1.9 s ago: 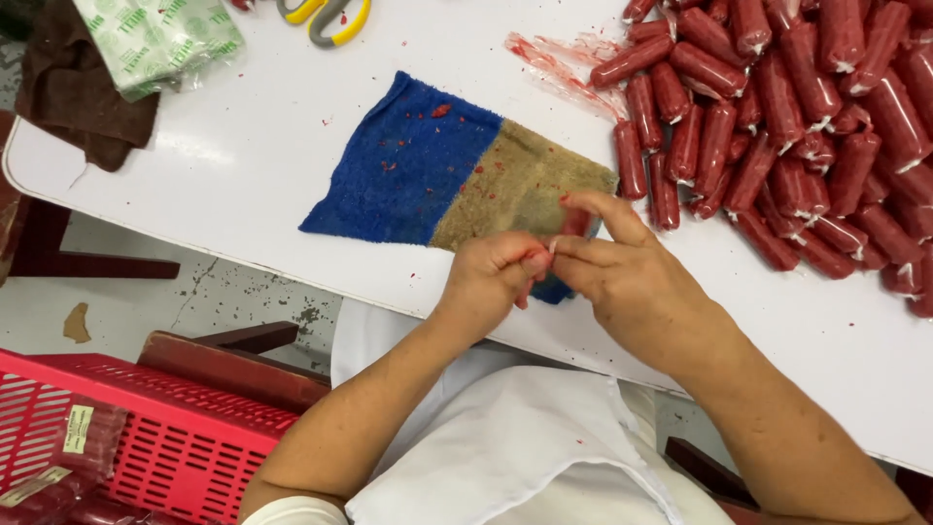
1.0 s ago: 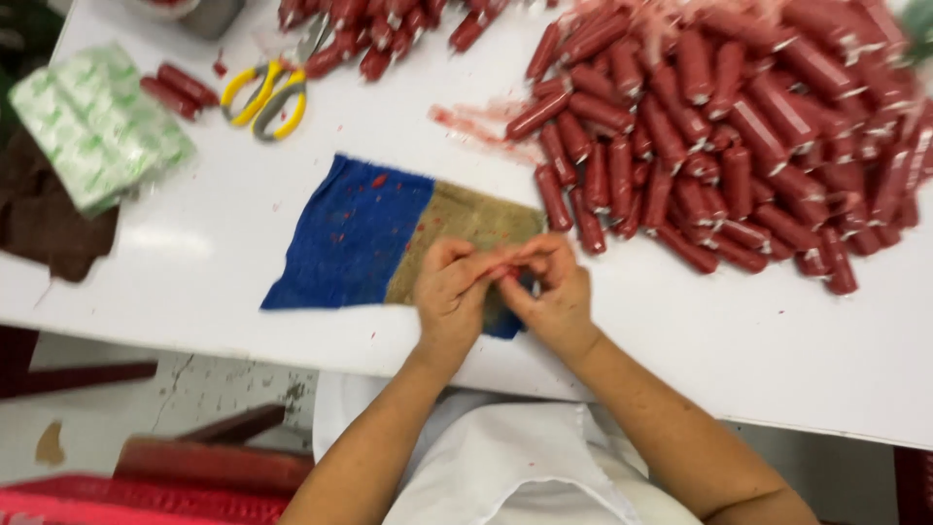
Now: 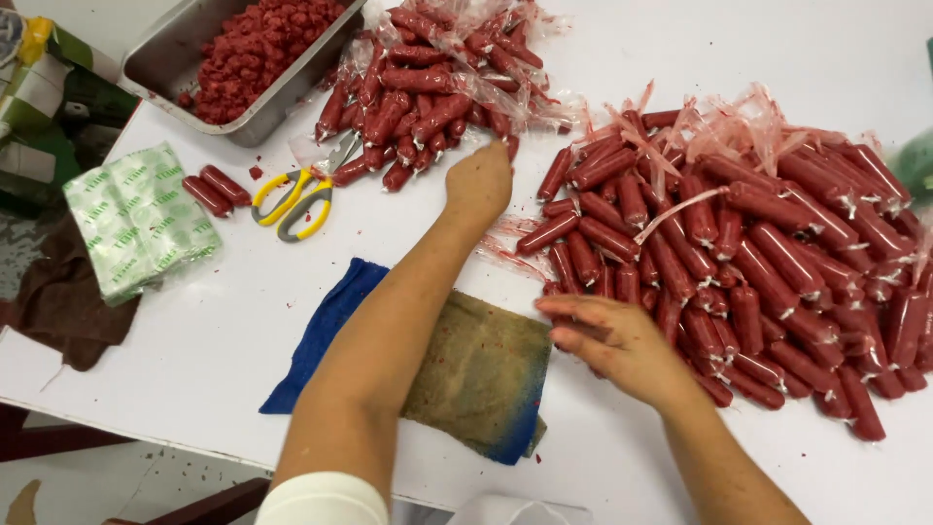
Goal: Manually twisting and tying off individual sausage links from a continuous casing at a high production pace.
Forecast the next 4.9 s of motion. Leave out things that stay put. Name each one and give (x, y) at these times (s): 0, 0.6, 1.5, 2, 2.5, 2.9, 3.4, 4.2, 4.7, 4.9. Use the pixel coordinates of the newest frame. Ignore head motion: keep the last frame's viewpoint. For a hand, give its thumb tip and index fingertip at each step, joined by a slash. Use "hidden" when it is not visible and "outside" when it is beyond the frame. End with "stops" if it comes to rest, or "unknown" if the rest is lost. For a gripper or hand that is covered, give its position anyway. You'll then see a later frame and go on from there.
red sausage in clear casing: (506, 149) (485, 399) (449, 442) (339, 469) (290, 382) (309, 309) (305, 453) (431, 378) (464, 408) (476, 403)
left hand: (514, 178)/(499, 172) (504, 420)/(487, 370) (460, 458)/(461, 432) (378, 388)/(395, 325) (282, 366)/(297, 365) (287, 291)/(304, 274) (295, 449)/(360, 410) (475, 409)/(479, 428) (457, 439)/(454, 427) (484, 436)/(452, 412)
right hand: (553, 334)/(538, 304) (526, 328)/(514, 305) (473, 410)/(466, 424) (391, 353)/(395, 343) unknown

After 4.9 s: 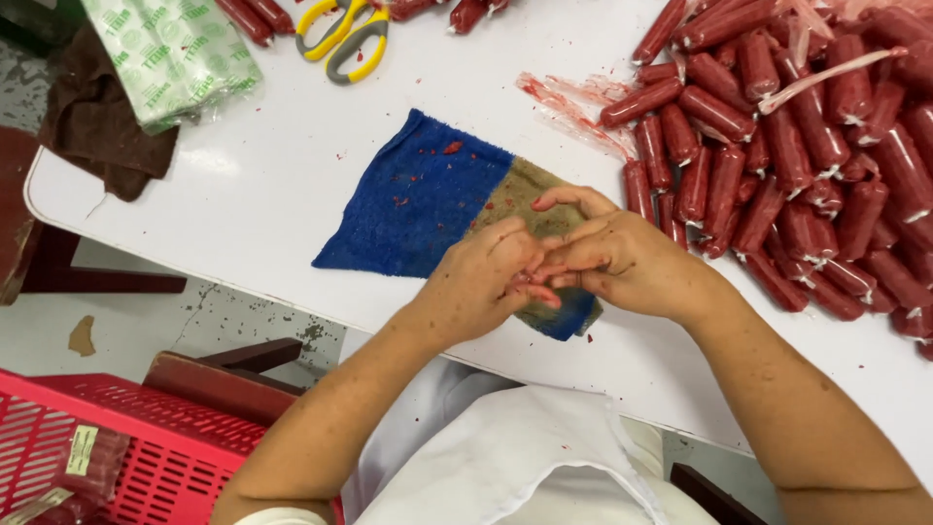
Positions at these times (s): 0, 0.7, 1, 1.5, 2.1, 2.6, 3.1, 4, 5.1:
red sausage in clear casing: (545, 271) (555, 292) (768, 107) (770, 120) stops
red sausage in clear casing: hidden hidden hidden (571, 104) (543, 245) (533, 303) (525, 352) (565, 271) (555, 308)
left hand: (556, 301)/(525, 274) (566, 203)/(551, 212) (565, 22)/outside (585, 102)/(581, 100) (581, 178)/(594, 147) (538, 295)/(547, 291) (507, 381)/(515, 385) (557, 287)/(544, 257) (499, 236)/(511, 243)
right hand: (543, 280)/(543, 287) (544, 254)/(536, 262) (712, 120)/(740, 82) (624, 148)/(601, 104) (572, 188)/(556, 195) (580, 278)/(553, 270) (559, 389)/(534, 400) (552, 289)/(548, 292) (539, 281)/(526, 309)

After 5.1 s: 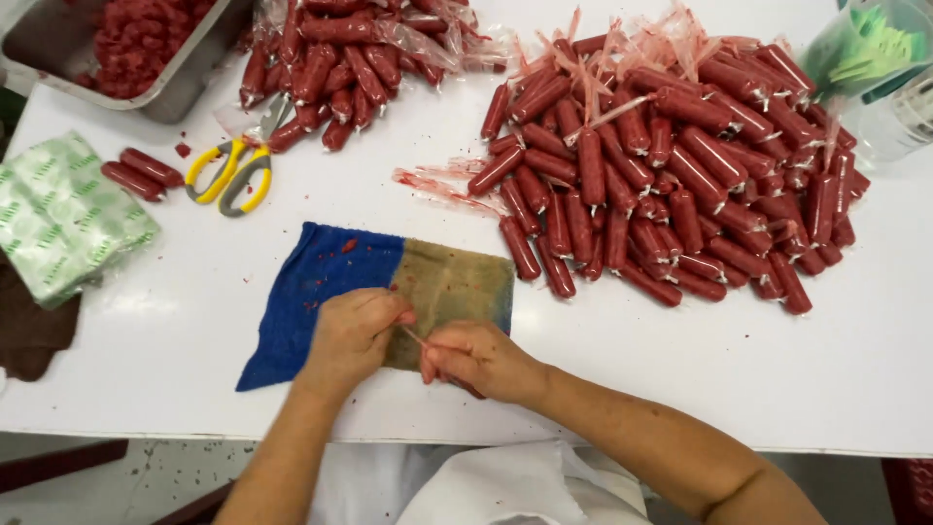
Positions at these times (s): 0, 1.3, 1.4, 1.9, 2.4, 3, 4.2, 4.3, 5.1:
red sausage in clear casing: hidden (409, 282) (433, 316) (419, 334) (390, 340) (362, 367) (119, 296) (158, 308) (427, 392)
left hand: (398, 329)/(412, 331) (401, 300)/(399, 279) (420, 342)/(417, 310) (450, 337)/(442, 306) (405, 342)/(408, 339) (372, 376)/(375, 365) (146, 271)/(152, 261) (140, 251)/(146, 237) (348, 427)/(393, 421)
right hand: (431, 362)/(432, 389) (458, 228)/(426, 214) (458, 226)/(426, 218) (491, 238)/(493, 191) (428, 335)/(425, 320) (375, 327)/(390, 329) (186, 188)/(139, 199) (227, 254)/(194, 253) (408, 408)/(421, 405)

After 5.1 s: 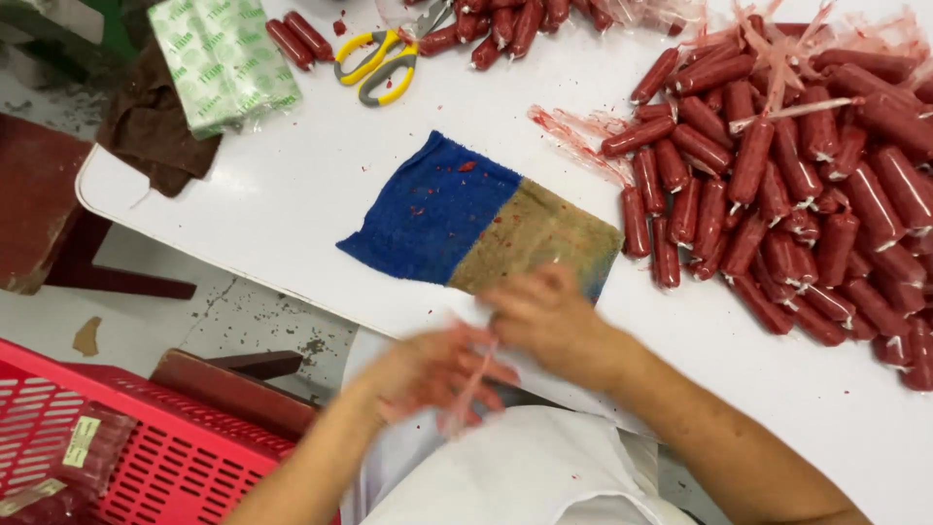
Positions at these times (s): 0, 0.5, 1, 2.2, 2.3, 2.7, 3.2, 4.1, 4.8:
red sausage in clear casing: (525, 314) (501, 338) (542, 279) (555, 308) (548, 313) (763, 45) hidden hidden hidden
red sausage in clear casing: hidden hidden hidden hidden hidden hidden outside (510, 257) (575, 256)
left hand: (449, 316)/(483, 329) (526, 335)/(538, 338) (522, 275)/(521, 301) (540, 270)/(543, 280) (520, 232)/(522, 241) (549, 170)/(553, 142) (571, 2)/outside (526, 273)/(529, 249) (599, 220)/(615, 205)
right hand: (502, 322)/(511, 324) (546, 337)/(548, 334) (545, 281)/(535, 292) (531, 283)/(534, 280) (535, 277)/(526, 296) (727, 61)/(732, 55) (604, 199)/(590, 171) (708, 188)/(761, 111) (580, 245)/(575, 223)

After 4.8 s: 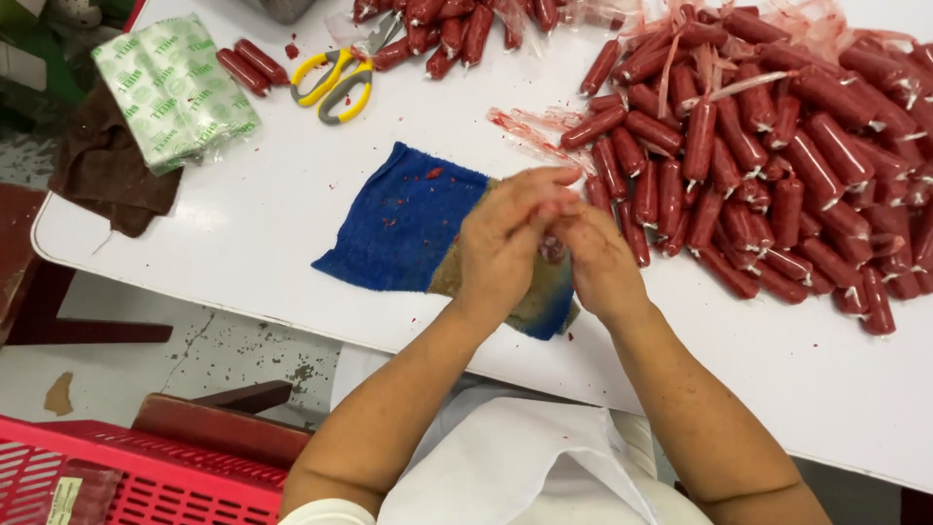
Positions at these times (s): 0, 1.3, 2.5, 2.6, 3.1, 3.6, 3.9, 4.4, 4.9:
red sausage in clear casing: (551, 245) (527, 293) (525, 271) (529, 290) (536, 280) (557, 305) (570, 292) (712, 4) hidden
red sausage in clear casing: hidden hidden hidden hidden hidden hidden hidden outside (580, 209)
left hand: (569, 207)/(582, 191) (498, 352)/(507, 371) (520, 276)/(519, 300) (537, 289)/(519, 302) (548, 321)/(523, 288) (533, 299)/(543, 315) (472, 217)/(486, 218) (503, 38)/(527, 7) (584, 86)/(593, 71)
right hand: (555, 235)/(548, 214) (498, 352)/(508, 357) (541, 280)/(532, 292) (536, 292)/(529, 301) (523, 280)/(523, 269) (550, 306)/(519, 279) (548, 243)/(540, 262) (720, 30)/outside (574, 120)/(554, 104)

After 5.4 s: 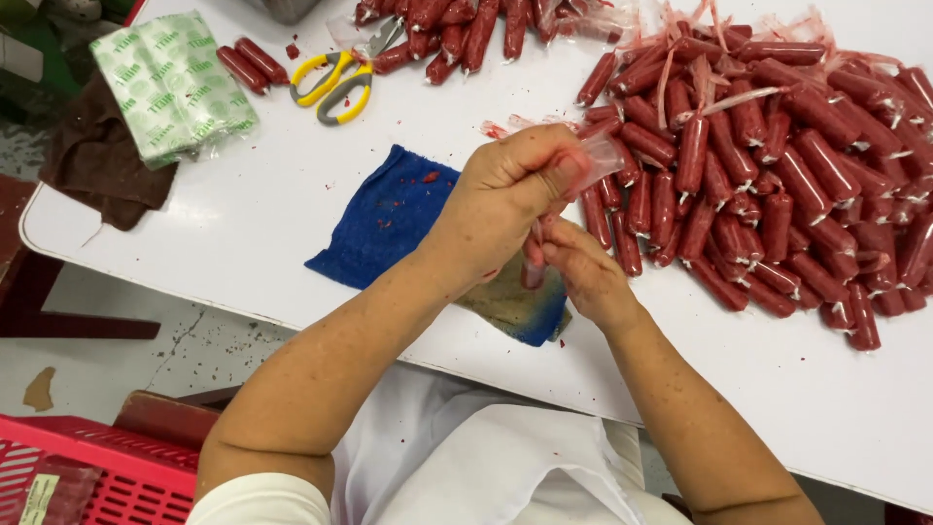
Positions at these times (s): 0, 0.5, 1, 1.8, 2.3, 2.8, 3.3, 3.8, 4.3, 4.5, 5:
red sausage in clear casing: (534, 260) (529, 270) (548, 264) (510, 301) (506, 366) (498, 261) (527, 283) (514, 284) (526, 282) (542, 298) (643, 156)
left hand: (584, 154)/(589, 185) (519, 297)/(498, 237) (567, 310)/(535, 225) (486, 377)/(494, 391) (518, 341)/(524, 341) (517, 288)/(519, 314) (540, 322)/(512, 289) (510, 283)/(499, 258) (491, 268)/(489, 218) (528, 281)/(536, 286) (479, 155)/(477, 117)
right hand: (558, 235)/(541, 238) (545, 254)/(531, 256) (575, 272)/(552, 296) (492, 373)/(492, 374) (537, 325)/(529, 330) (536, 286)/(533, 296) (529, 295)/(512, 301) (500, 287)/(537, 248) (506, 270)/(499, 270) (512, 295)/(514, 297) (614, 159)/(607, 154)

